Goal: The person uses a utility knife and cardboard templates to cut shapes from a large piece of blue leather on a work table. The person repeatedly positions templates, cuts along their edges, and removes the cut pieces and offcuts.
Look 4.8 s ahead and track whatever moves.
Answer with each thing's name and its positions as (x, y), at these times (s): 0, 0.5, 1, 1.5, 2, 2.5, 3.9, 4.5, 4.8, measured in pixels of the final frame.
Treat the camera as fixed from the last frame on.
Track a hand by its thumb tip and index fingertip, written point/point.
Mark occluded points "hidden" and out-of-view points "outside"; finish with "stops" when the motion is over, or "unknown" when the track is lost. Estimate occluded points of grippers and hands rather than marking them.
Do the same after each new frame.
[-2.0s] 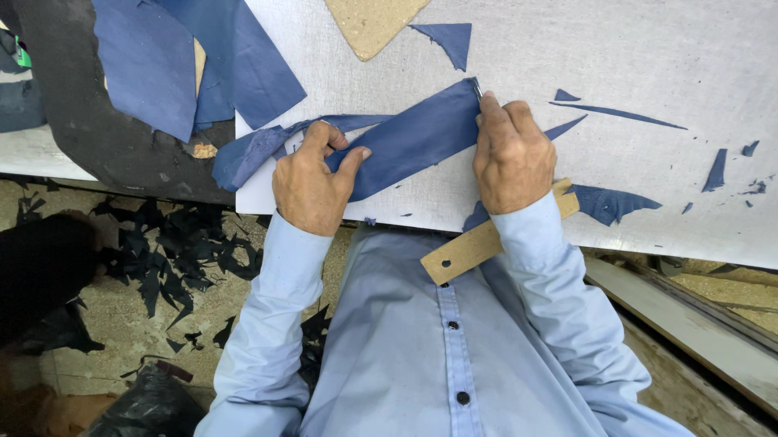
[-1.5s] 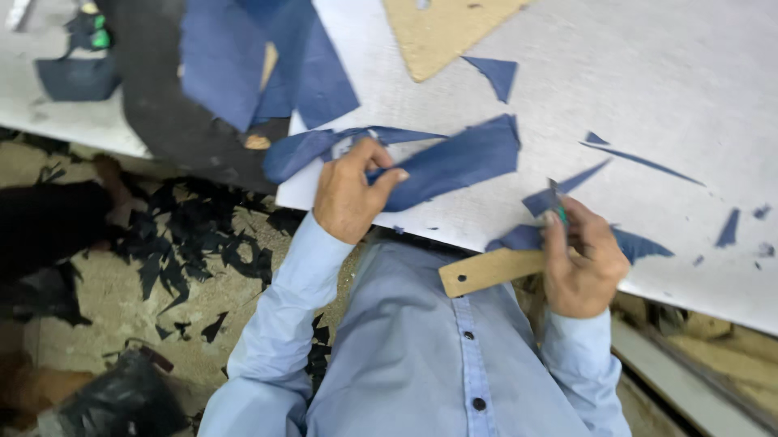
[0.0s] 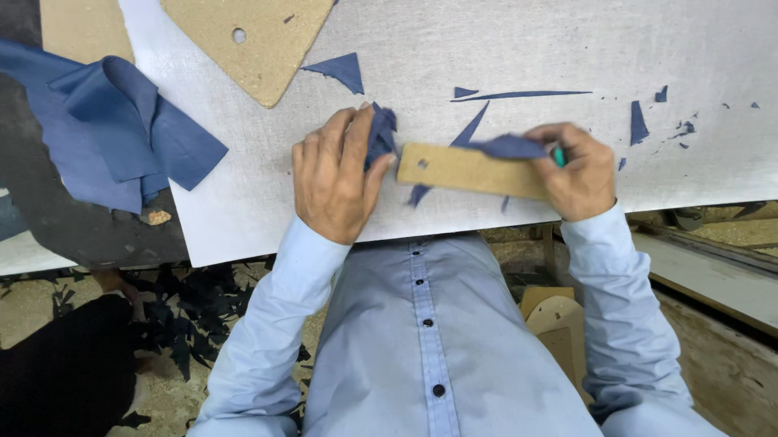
teal utility knife: (558, 155) (554, 184) (736, 167) (701, 182) (623, 187) (679, 109) (678, 150) outside (569, 286)
small rectangular cardboard template: (477, 171) (496, 147) (692, 89) (687, 95) (577, 97) (652, 11) (635, 81) outside (477, 285)
large wide cardboard template: (249, 36) (249, 36) outside outside outside stops
crumpled blue leather offcut: (379, 131) (368, 130) (430, 173) (430, 173) (430, 173) (461, 265) hidden hidden hidden
jagged blue leather offcut: (511, 147) (588, 139) (588, 139) (588, 139) (588, 139) (588, 139) hidden hidden hidden
thin blue leather trimmings: hidden outside outside outside outside (420, 64) hidden hidden hidden
left hand: (389, 164)/(368, 121) (366, 145)/(345, 115) (323, 38)/outside outside outside (429, 215)/(428, 193) (388, 267)/(368, 206) (423, 314)/(439, 272) (404, 222)/(390, 165)
right hand: (534, 151)/(533, 137) (525, 193)/(550, 158) (695, 147)/(717, 138) (683, 155)/(702, 142) (603, 162)/(609, 149) (655, 87)/(668, 67) (636, 135)/(638, 122) (771, 200)/outside (558, 276)/(550, 263)

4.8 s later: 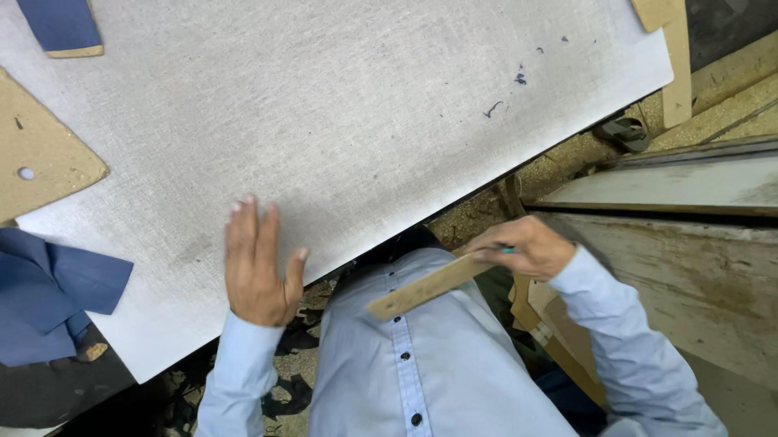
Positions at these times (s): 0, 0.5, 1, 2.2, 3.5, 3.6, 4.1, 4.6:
teal utility knife: (506, 249) (553, 219) (717, 48) outside (502, 37) (524, 23) outside (464, 140)
small rectangular cardboard template: (432, 284) (480, 242) (626, 4) (595, 22) stops
large blue leather hide: hidden hidden outside outside outside outside (457, 16) (400, 72)
left hand: (319, 257)/(282, 214) (373, 212)/(334, 167) (542, 237)/(534, 224) (492, 214)/(486, 198) (376, 155)/(383, 152) (356, 178)/(363, 182) (108, 303)/(95, 285) (1, 253)/outside
right hand: (492, 244)/(481, 236) (535, 221)/(526, 214) (692, 30)/(706, 20) outside (486, 49)/outside (503, 20)/outside outside (487, 131)/(467, 110)

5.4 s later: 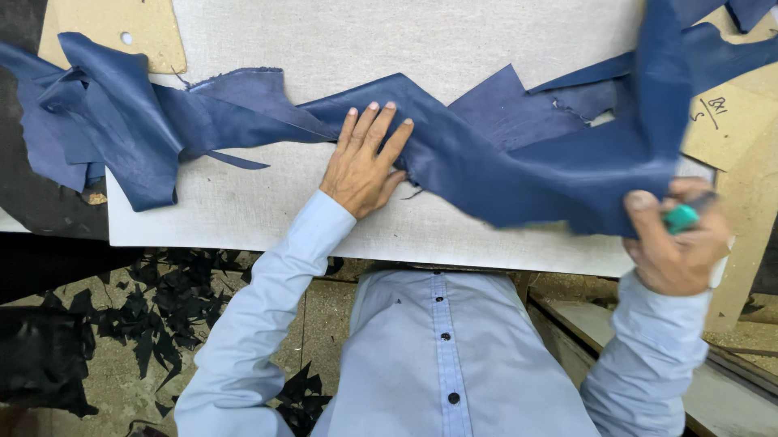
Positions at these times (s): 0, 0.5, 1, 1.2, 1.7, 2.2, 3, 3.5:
teal utility knife: (683, 215) (665, 173) (650, 137) (645, 125) (673, 144) (667, 138) (572, 187) (579, 129)
large blue leather hide: (444, 152) (476, 119) (425, 39) (399, 127) (408, 146) (406, 145) (374, 176) (374, 176)
left hand: (402, 177)/(404, 123) (312, 102)/(319, 89) (171, 78)/outside (280, 180)/(282, 153) (330, 234)/(325, 198) (454, 197)/(467, 176) (327, 193)/(321, 188) (428, 246)/(416, 179)

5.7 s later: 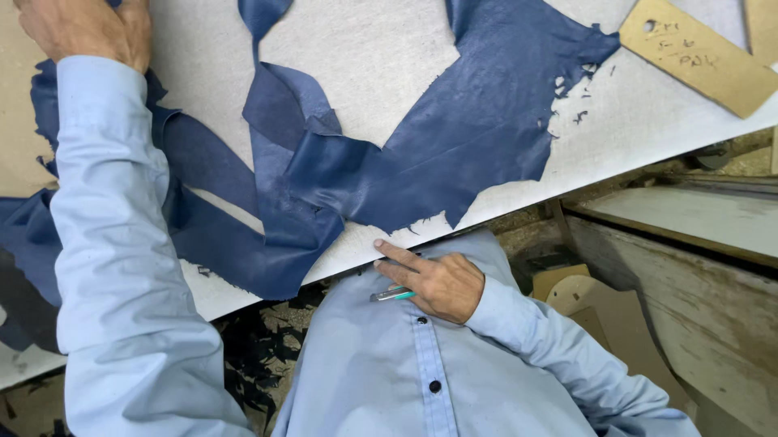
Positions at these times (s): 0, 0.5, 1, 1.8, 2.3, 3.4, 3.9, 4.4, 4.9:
teal utility knife: (395, 294) (476, 263) (497, 249) (605, 164) (543, 131) (507, 169) (513, 167) (514, 167) (475, 199)
curved cardboard template: hidden hidden (26, 15) (530, 145) (478, 123) (467, 118) (474, 116) stops
curved blue leather cutouts: hidden hidden outside (258, 220) (179, 159) stops
right hand: (408, 278)/(384, 246) (465, 248)/(469, 222) (483, 237)/(486, 212) (559, 162)/(555, 162) (507, 132)/(517, 125) (492, 173)/(511, 134) (497, 171)/(517, 131) (494, 172)/(516, 134) (466, 190)/(469, 158)

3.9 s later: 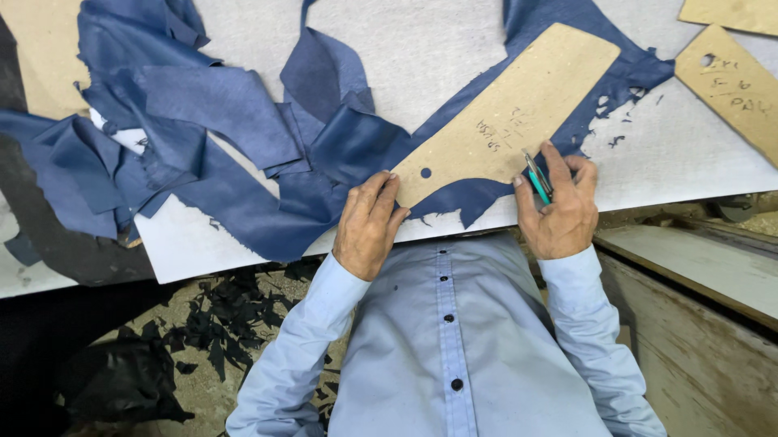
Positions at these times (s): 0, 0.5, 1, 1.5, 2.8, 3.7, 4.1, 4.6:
teal utility knife: (536, 181) (538, 180) (492, 205) (491, 163) (483, 163) (570, 140) (570, 145) (553, 124)
large blue leather hide: (361, 148) (361, 148) (361, 148) (345, 156) (349, 142) (343, 129) stops
left hand: (403, 212)/(393, 176) (398, 202)/(392, 169) (399, 226)/(378, 213) (400, 190)/(381, 201) (318, 77)/(295, 59) (411, 196)/(406, 159) (409, 195)/(400, 166) (489, 205)/(462, 159)
right hand: (519, 181)/(548, 145) (516, 182)/(546, 148) (485, 194)/(495, 163) (462, 167)/(468, 131) (463, 167)/(469, 129) (548, 135)/(559, 106) (551, 136)/(564, 106) (553, 133)/(551, 114)

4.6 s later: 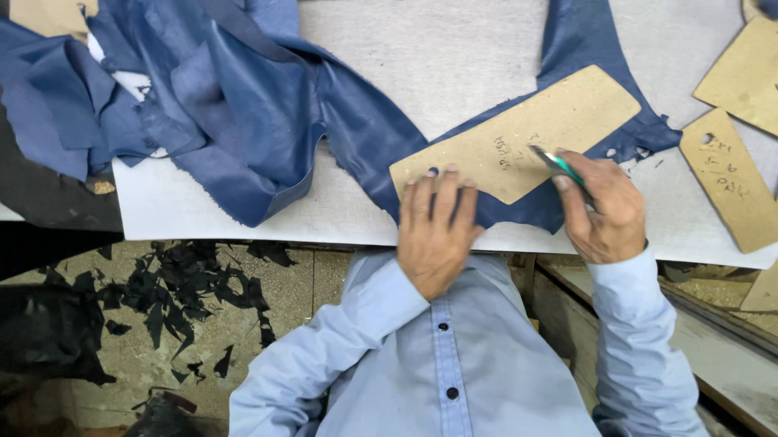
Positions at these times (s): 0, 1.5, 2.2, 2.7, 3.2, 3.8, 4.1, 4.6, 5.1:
teal utility knife: (560, 166) (627, 79) (700, 131) (654, 268) (656, 236) (670, 236) (670, 242) (677, 241) (600, 272)
left hand: (482, 229)/(468, 179) (528, 216)/(510, 162) (535, 174)/(560, 116) (526, 176)/(555, 117) (523, 176)/(549, 122) (534, 161)/(556, 113) (528, 165)/(549, 116) (535, 163)/(556, 114) (564, 299)/(554, 295)
right hand: (558, 175)/(560, 157) (650, 86)/(653, 73) (709, 144)/(713, 130) (661, 245)/(642, 254) (659, 240)/(639, 262) (673, 242)/(644, 259) (675, 243)/(655, 258) (671, 245)/(654, 260) (637, 276)/(592, 242)

